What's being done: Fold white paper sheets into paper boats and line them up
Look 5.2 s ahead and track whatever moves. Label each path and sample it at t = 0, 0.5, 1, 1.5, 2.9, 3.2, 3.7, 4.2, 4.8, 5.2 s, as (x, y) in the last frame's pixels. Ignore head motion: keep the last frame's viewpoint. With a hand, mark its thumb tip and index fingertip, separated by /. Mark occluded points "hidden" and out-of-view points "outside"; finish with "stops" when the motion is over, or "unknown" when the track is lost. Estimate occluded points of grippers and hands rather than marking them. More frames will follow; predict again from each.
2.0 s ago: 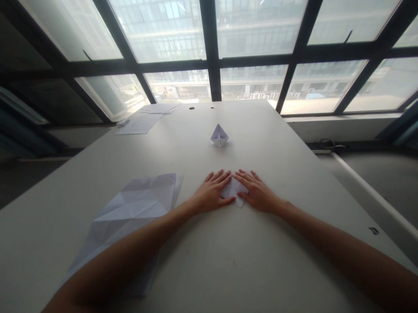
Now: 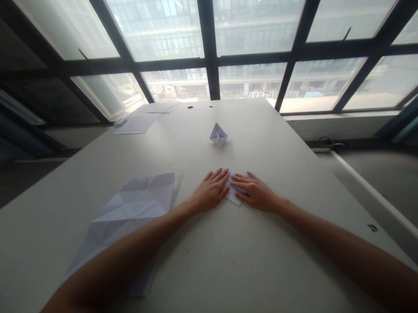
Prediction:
left hand: (230, 189)/(232, 174) (226, 185)/(231, 173) (229, 190)/(232, 173) (228, 193)/(235, 179) (225, 184)/(234, 178) (230, 188)/(236, 181) (232, 192)/(236, 178) (235, 197)/(235, 174) (233, 194)/(234, 175) (234, 193)/(237, 182)
right hand: (237, 194)/(228, 184) (251, 176)/(244, 168) (235, 196)/(228, 181) (240, 189)/(234, 174) (247, 179)/(242, 178) (244, 184)/(236, 182) (240, 189)/(231, 179) (241, 188)/(236, 174) (243, 182)/(238, 177) (242, 183)/(239, 181)

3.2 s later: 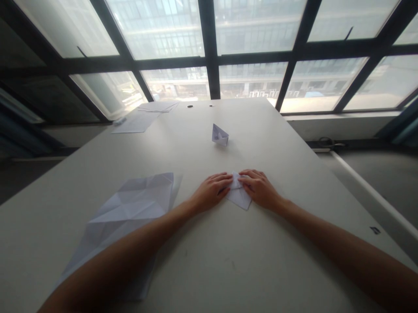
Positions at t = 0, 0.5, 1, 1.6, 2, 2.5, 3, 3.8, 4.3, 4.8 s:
white folded paper boat: (238, 190) (236, 189) (235, 185) (236, 186) (235, 184) (232, 182) (232, 175) (239, 177) (242, 180) (235, 175)
left hand: (229, 189)/(236, 181) (232, 193)/(236, 178) (234, 198)/(235, 174) (233, 194)/(234, 176) (234, 194)/(237, 182) (233, 195)/(232, 175) (227, 187)/(234, 185) (229, 193)/(237, 184) (230, 193)/(237, 191) (225, 177)/(225, 170)
right hand: (244, 185)/(236, 182) (240, 189)/(231, 179) (241, 189)/(236, 174) (243, 183)/(238, 177) (242, 183)/(239, 182) (239, 187)/(233, 187) (238, 186)/(237, 186) (246, 179)/(245, 170) (247, 181)/(251, 174) (243, 179)/(247, 177)

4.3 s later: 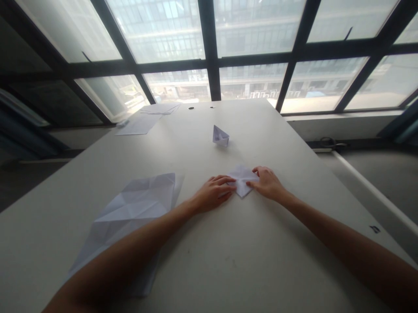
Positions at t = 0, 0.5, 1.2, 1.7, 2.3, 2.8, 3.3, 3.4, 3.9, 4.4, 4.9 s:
white folded paper boat: (242, 180) (236, 175) (233, 175) (235, 178) stops
left hand: (231, 193)/(238, 191) (226, 177)/(226, 170) (221, 171)/(221, 179) (220, 179)/(226, 177) (225, 178)/(225, 184) (227, 183)/(237, 177) (234, 196)/(237, 174) (234, 195)/(236, 174) (232, 192)/(234, 174) (231, 188)/(231, 180) (227, 181)/(232, 172)
right hand: (248, 181)/(251, 174) (244, 179)/(247, 177) (244, 181)/(243, 176) (248, 178)/(245, 182) (246, 177)/(244, 178) (245, 181)/(236, 175) (237, 199)/(233, 175) (236, 198)/(234, 175) (241, 187)/(245, 167) (241, 188)/(234, 180) (242, 181)/(239, 171)

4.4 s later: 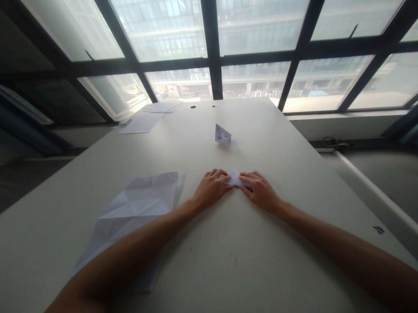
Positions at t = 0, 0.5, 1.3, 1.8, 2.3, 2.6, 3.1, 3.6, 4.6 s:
white folded paper boat: (235, 179) (238, 178) (237, 178) (236, 179) (237, 187) (237, 188) (233, 171) (227, 167) (231, 182)
left hand: (232, 187)/(233, 179) (229, 180)/(234, 171) (235, 183)/(231, 173) (241, 190)/(237, 178) (237, 181)/(235, 190) (235, 177)/(233, 190) (217, 163)/(224, 164) (218, 165)/(219, 163) (236, 183)/(234, 185)
right hand: (243, 187)/(236, 179) (244, 180)/(241, 170) (241, 181)/(241, 166) (240, 180)/(242, 183) (240, 179)/(245, 187) (242, 177)/(246, 188) (254, 167)/(251, 172) (246, 177)/(249, 178) (238, 185)/(245, 195)

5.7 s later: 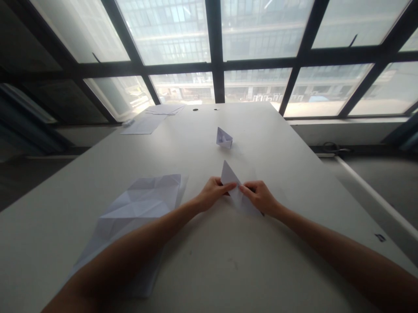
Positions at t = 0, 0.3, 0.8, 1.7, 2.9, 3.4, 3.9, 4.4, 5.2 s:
white folded paper boat: (238, 191) (232, 181) (229, 175) (237, 172) (239, 189) (237, 191) (239, 194) (241, 185) (244, 138)
left hand: (237, 184)/(237, 187) (231, 179)/(233, 182) (235, 184)/(235, 183) (224, 169)/(217, 158) (237, 185)/(238, 173) (237, 186)/(238, 182) (234, 191)/(237, 187) (234, 183)/(236, 174) (226, 180)/(229, 171)
right hand: (240, 188)/(247, 197) (235, 195)/(241, 201) (236, 192)/(238, 196) (241, 187)/(244, 195) (245, 186)/(240, 184) (247, 187)/(253, 187) (247, 188)/(248, 183) (247, 182)/(247, 180) (248, 140)/(250, 138)

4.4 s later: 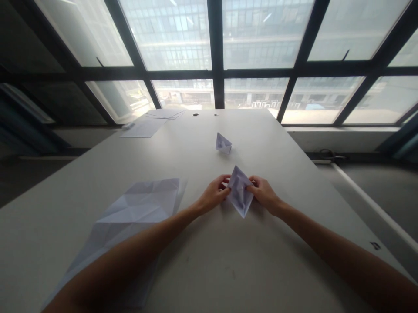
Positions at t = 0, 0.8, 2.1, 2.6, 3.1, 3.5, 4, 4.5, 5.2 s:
white folded paper boat: (240, 191) (243, 144) (241, 139) stops
left hand: (232, 189)/(234, 179) (224, 186)/(228, 176) (225, 186)/(229, 178) (224, 189)/(230, 180) (224, 187)/(230, 181) (225, 186)/(230, 182) (225, 186)/(231, 182) (225, 181)/(230, 179) (181, 190)/(173, 188)
right hand: (246, 188)/(246, 185) (246, 146)/(248, 144) (228, 150)/(229, 144) (226, 149)/(225, 149) (230, 152)/(232, 144) (238, 149)/(242, 142) (241, 148)/(241, 148) (243, 145)/(244, 143) (197, 188)/(193, 192)

